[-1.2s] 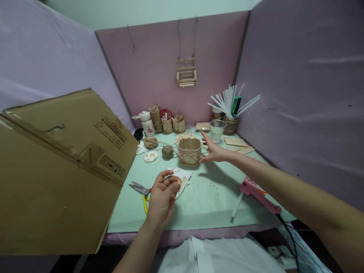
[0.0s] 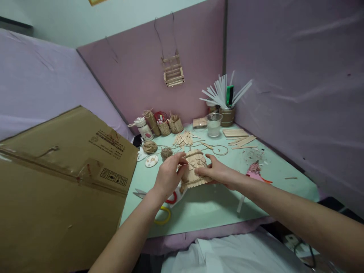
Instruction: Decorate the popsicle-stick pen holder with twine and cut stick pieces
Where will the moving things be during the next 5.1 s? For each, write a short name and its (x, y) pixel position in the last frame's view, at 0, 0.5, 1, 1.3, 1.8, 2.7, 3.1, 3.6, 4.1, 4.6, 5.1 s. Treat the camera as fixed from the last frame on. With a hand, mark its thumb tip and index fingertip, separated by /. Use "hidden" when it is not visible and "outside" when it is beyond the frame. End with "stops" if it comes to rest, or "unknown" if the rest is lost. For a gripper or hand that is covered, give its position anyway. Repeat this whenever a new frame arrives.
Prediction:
popsicle-stick pen holder: (195, 168) (195, 170) (195, 171) (195, 172) (194, 172) (198, 167) (196, 167) (196, 167) (198, 163) (195, 153) (193, 149)
left hand: (184, 165)/(188, 155) (187, 166)/(191, 155) (187, 166)/(193, 155) (187, 166)/(194, 153) (191, 169)/(190, 145) (187, 160)/(181, 147) (195, 163)/(181, 148) (195, 164)/(181, 149) (184, 155)/(177, 146) (155, 178)/(156, 175) (150, 189)/(153, 190)
right hand: (194, 169)/(206, 154) (195, 171)/(205, 157) (195, 172)/(203, 158) (195, 173)/(204, 158) (195, 173)/(205, 157) (203, 169)/(206, 155) (201, 171)/(208, 151) (201, 174)/(208, 151) (201, 166)/(210, 148) (195, 158)/(203, 139) unknown

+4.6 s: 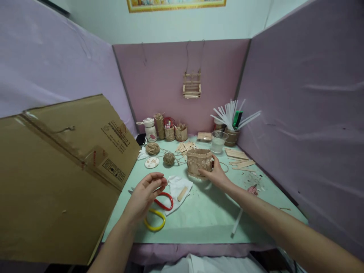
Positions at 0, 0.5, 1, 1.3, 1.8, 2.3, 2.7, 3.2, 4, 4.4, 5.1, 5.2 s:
red and yellow scissors: (151, 206) (151, 206) (151, 206) (151, 206) (145, 197) (205, 208) (216, 205) (220, 205) (225, 204) (222, 205) (226, 213) (228, 216)
short popsicle-stick piece: hidden hidden hidden hidden hidden (160, 191) (160, 189) (200, 183) (199, 187) (203, 189) (210, 197) (211, 200)
left hand: (162, 179)/(162, 176) (155, 189)/(155, 191) (165, 178)/(168, 177) (140, 188)/(140, 185) (125, 202)/(122, 199) (156, 193)/(159, 188) (162, 188)/(162, 189) (204, 185)/(202, 183) (203, 187)/(200, 182) (205, 190)/(204, 187) (213, 198)/(213, 197) (215, 203)/(215, 201)

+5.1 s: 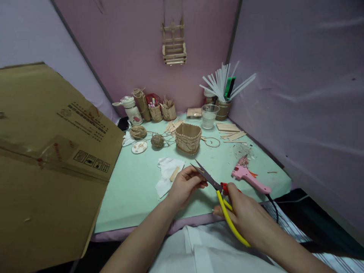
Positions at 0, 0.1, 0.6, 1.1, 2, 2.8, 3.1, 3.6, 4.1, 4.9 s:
red and yellow scissors: (218, 188) (220, 191) (231, 216) (229, 212) (232, 216) (231, 213) (231, 215) (235, 209) (230, 214) (232, 218)
short popsicle-stick piece: (201, 175) (202, 177) (213, 200) (209, 197) (211, 200) (209, 200) (209, 202) (211, 201) (207, 202) (210, 204)
left hand: (205, 176)/(204, 174) (206, 180)/(206, 178) (217, 201)/(214, 201) (212, 201)/(213, 198) (216, 201)/(214, 201) (212, 205)/(213, 200) (212, 206)/(214, 202) (214, 202)/(213, 203) (212, 207)/(212, 202) (214, 205)/(214, 205)
right hand: (216, 205)/(224, 198) (218, 207)/(226, 204) (231, 235)/(236, 235) (234, 241)/(236, 225) (233, 236)/(235, 229) (238, 244)/(239, 223) (236, 245)/(239, 226) (239, 232)/(245, 228) (235, 241)/(240, 226) (234, 235)/(239, 230)

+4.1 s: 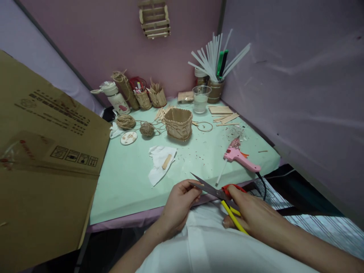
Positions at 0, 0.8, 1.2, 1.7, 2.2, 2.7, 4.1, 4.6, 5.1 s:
red and yellow scissors: (221, 195) (223, 198) (223, 195) (224, 199) (226, 198) (227, 171) (225, 155) (223, 185) (214, 189)
short popsicle-stick piece: (198, 187) (201, 188) (199, 188) (199, 191) (201, 192) (203, 191) (206, 177) (191, 169) (200, 175)
left hand: (203, 190)/(203, 186) (205, 189)/(205, 188) (204, 193)/(204, 188) (204, 198)/(207, 193) (206, 194)/(206, 193) (210, 191)/(208, 192) (204, 180)/(206, 181) (192, 172)/(195, 177) (198, 180)/(202, 182)
right hand: (226, 218)/(230, 204) (225, 213)/(229, 208) (230, 218)/(235, 205) (231, 222)/(236, 208) (229, 212)/(234, 209) (214, 190)/(224, 190) (207, 170)/(217, 171) (227, 214)/(229, 201) (221, 218)/(222, 208)

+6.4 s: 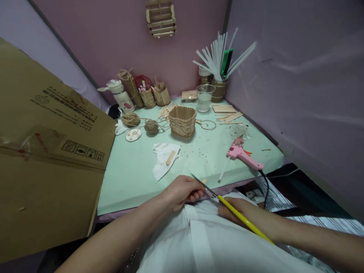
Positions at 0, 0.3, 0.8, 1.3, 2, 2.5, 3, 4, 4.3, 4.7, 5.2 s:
red and yellow scissors: (217, 196) (216, 198) (217, 166) (218, 164) (210, 159) (210, 183) (212, 186) (220, 172) (215, 183) (214, 186) (214, 188)
short popsicle-stick piece: (204, 183) (202, 190) (200, 190) (200, 184) (199, 177) (188, 174) (192, 180) (203, 185) (198, 180) (194, 177) (193, 177)
left hand: (205, 186)/(206, 192) (205, 188)/(205, 194) (200, 183)/(204, 190) (192, 164)/(194, 167) (199, 179)/(200, 180) (191, 177)/(191, 175) (196, 179)/(196, 179) (202, 180)/(202, 181) (197, 178)/(197, 178) stops
right hand: (216, 208)/(225, 219) (216, 212)/(228, 221) (209, 183)/(216, 181) (209, 178)/(217, 179) (200, 176)/(210, 173) (211, 205)/(220, 191) (214, 201)/(220, 196) (209, 189)/(208, 178) (215, 204)/(223, 191) (214, 208)/(223, 193) (215, 203)/(224, 193)

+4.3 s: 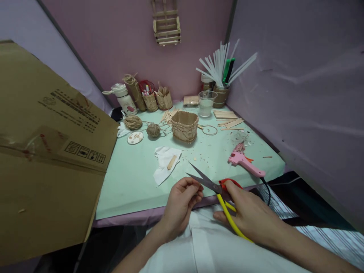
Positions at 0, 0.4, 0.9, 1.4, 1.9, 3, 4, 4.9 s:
red and yellow scissors: (217, 189) (215, 192) (216, 194) (220, 187) (220, 193) (223, 191) (218, 197) (221, 197)
left hand: (199, 184)/(199, 184) (200, 183)/(197, 184) (200, 184)/(199, 184) (201, 184)/(200, 185) (201, 190)/(201, 188) (203, 185)/(205, 189) (202, 186)/(203, 187) (200, 193)/(203, 192)
right hand: (217, 211)/(225, 198) (216, 215)/(225, 199) (217, 210)/(225, 200) (220, 203)/(229, 200) (224, 216)/(230, 198) (223, 206)/(230, 206) (219, 215)/(226, 205) (226, 220)/(232, 205)

